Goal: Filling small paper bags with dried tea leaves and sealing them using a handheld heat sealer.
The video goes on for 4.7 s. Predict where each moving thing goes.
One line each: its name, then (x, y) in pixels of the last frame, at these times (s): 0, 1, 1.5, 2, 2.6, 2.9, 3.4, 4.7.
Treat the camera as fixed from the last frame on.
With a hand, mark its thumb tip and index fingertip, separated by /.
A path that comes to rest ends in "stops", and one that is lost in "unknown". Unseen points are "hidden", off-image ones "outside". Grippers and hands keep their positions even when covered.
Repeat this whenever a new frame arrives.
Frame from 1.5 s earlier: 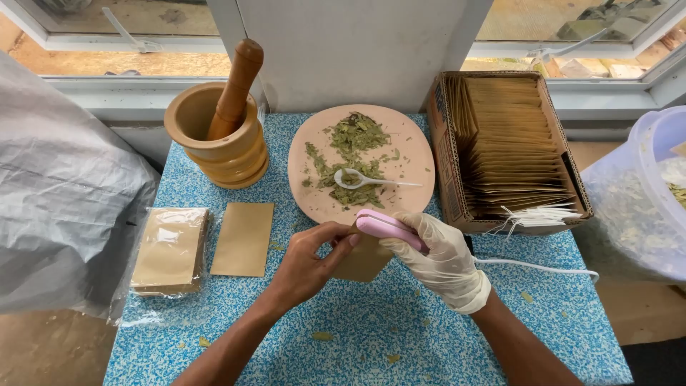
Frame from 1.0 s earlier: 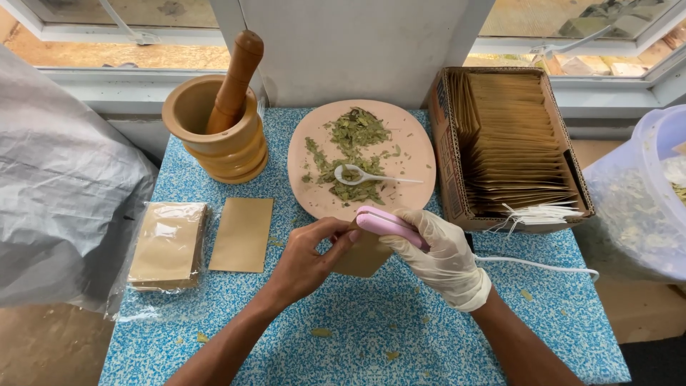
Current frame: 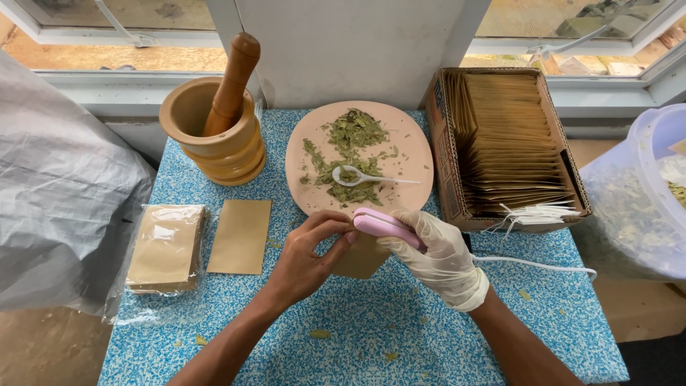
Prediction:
pink handheld heat sealer: (398, 229) (398, 231) (399, 231) (399, 230) (407, 224) (410, 222) (400, 230) (397, 232)
brown paper sachet: (360, 254) (361, 255) (361, 254) (361, 253) (367, 242) (369, 241) (363, 253) (361, 254)
right hand: (383, 237)/(394, 220) (380, 238)/(393, 217) (380, 238)/(393, 217) (379, 238)/(393, 216) (387, 231)/(401, 210) (392, 229)/(406, 209) (381, 236)/(394, 217) (383, 240)/(396, 220)

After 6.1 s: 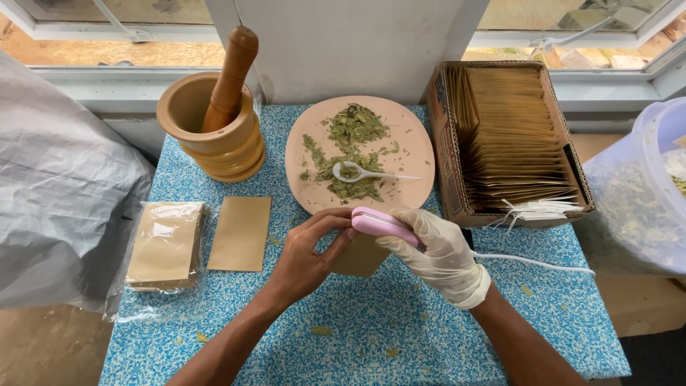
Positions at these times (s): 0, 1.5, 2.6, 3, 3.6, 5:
pink handheld heat sealer: (397, 228) (555, 286) stops
brown paper sachet: (360, 252) (360, 220) (495, 119) (498, 138) (505, 140) (537, 126)
left hand: (353, 232)/(359, 225) (339, 217)/(341, 207) (512, 127)/(498, 121) (495, 112)/(492, 98) (470, 128)/(474, 116) (506, 127)/(519, 113)
right hand: (382, 238)/(395, 216) (500, 275)/(540, 238) (447, 177)/(472, 148) (484, 169)/(488, 153) (495, 169)/(499, 156) (526, 133)/(527, 119)

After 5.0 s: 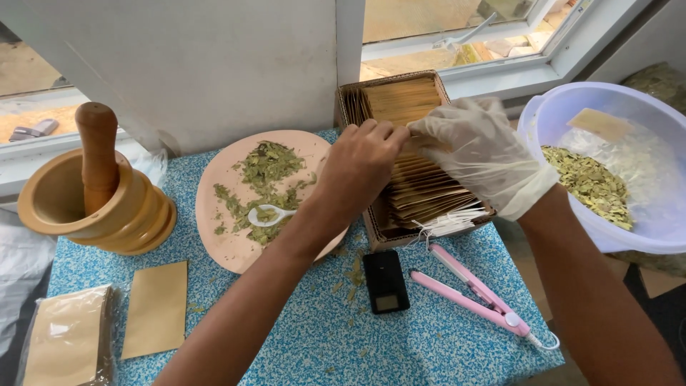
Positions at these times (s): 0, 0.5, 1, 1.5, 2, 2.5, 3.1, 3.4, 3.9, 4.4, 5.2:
brown paper sachet: (424, 142) (444, 139) (436, 147) (444, 149) (444, 157) (423, 188) (419, 189) hidden hidden hidden hidden
left hand: (397, 147)/(404, 132) (391, 183)/(405, 176) (397, 176)/(391, 181) (398, 174)/(408, 191) (404, 185)/(413, 191) (404, 187)/(415, 183) (397, 185)/(406, 186) (412, 190)/(404, 193) (408, 190)/(405, 193) (410, 194)/(404, 193) (418, 215)/(418, 212)
right hand: (416, 150)/(415, 136) (464, 134)/(451, 128) (458, 143)/(454, 134) (466, 147)/(462, 137) (463, 157)/(461, 146) (444, 180)/(432, 182) (433, 187)/(436, 185) (432, 181)/(438, 184) (423, 191)/(435, 183) (430, 189)/(432, 186) (453, 217)/(452, 208)

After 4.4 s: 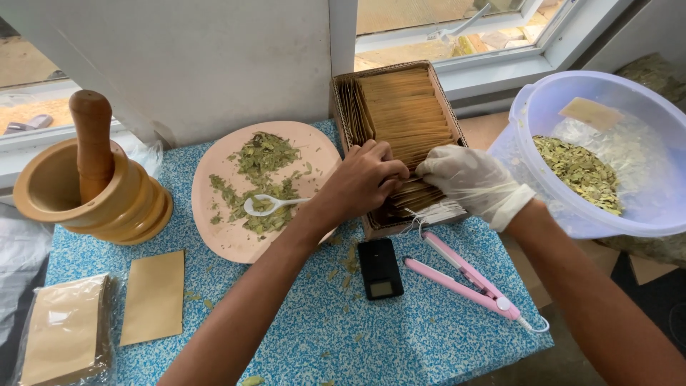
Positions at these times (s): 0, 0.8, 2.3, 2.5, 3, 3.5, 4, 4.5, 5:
white empty tea bag: hidden hidden hidden hidden (453, 192) (460, 152) (414, 134) (320, 224) (276, 288)
left hand: (402, 184)/(397, 183) (411, 204)/(411, 201) (430, 206)/(426, 193) (426, 207)/(422, 200) (429, 204)/(426, 206) (438, 212)/(433, 197) (445, 195)/(436, 189) (303, 227)/(275, 194) (272, 276)/(275, 266)
right hand: (423, 178)/(425, 175) (445, 205)/(444, 197) (456, 193)/(450, 189) (454, 189)/(456, 185) (457, 184)/(459, 182) (494, 142)/(483, 132) (438, 117)/(437, 116) (320, 209)/(312, 202) (280, 267)/(283, 260)

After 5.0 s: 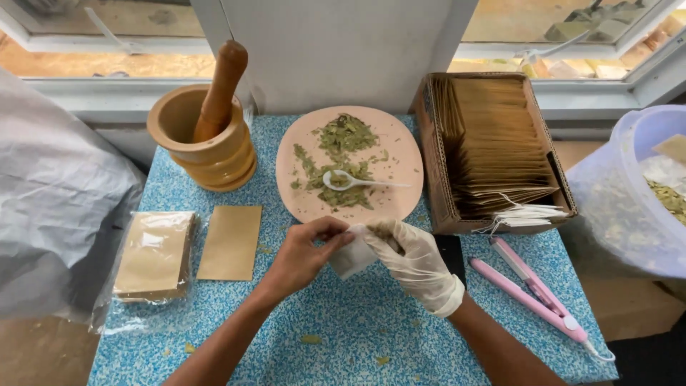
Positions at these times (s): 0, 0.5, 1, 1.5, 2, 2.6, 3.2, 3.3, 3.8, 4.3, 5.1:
white empty tea bag: (354, 251) (361, 241) (369, 244) (364, 251) (364, 252) (365, 245) (368, 243) (372, 242) (376, 233) (368, 244) (371, 250)
left hand: (353, 239)/(354, 231) (352, 231)/(355, 227) (356, 239)/(358, 229) (356, 240)/(358, 233) (355, 236)/(358, 234) (354, 238)/(356, 231) (352, 238)/(356, 231) (352, 239)/(356, 232) (335, 226)/(341, 223) (359, 240)/(361, 231) (359, 247)/(358, 242)
right hand: (361, 232)/(364, 227) (359, 228)/(371, 227) (365, 230)/(367, 223) (357, 240)/(359, 233) (363, 239)/(361, 233) (367, 235)/(365, 230) (375, 224)/(373, 220) (374, 222)/(374, 217) (380, 222)/(380, 214) (363, 232)/(363, 228) (371, 227)/(372, 225)

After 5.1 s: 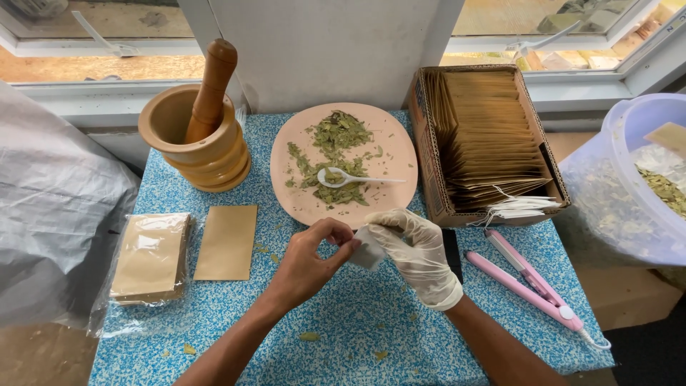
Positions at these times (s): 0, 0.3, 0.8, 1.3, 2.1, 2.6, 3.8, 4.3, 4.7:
white empty tea bag: (367, 248) (367, 246) (370, 246) (364, 251) (366, 247) (367, 244) (340, 223) (342, 226) (343, 228)
left hand: (355, 246)/(354, 241) (355, 246)/(353, 242) (353, 255)/(348, 255) (358, 245)/(343, 207) (355, 245)/(357, 237) (356, 245)/(357, 240) (331, 216)/(332, 213) (335, 222)/(337, 218) (339, 227)/(340, 223)
right hand: (367, 225)/(366, 223) (371, 223)/(369, 220) (377, 216)/(375, 215) (361, 231)/(361, 226) (359, 229)/(361, 226) (373, 224)/(369, 224) (336, 205)/(334, 202) (343, 213)/(340, 212) (347, 214)/(347, 212)

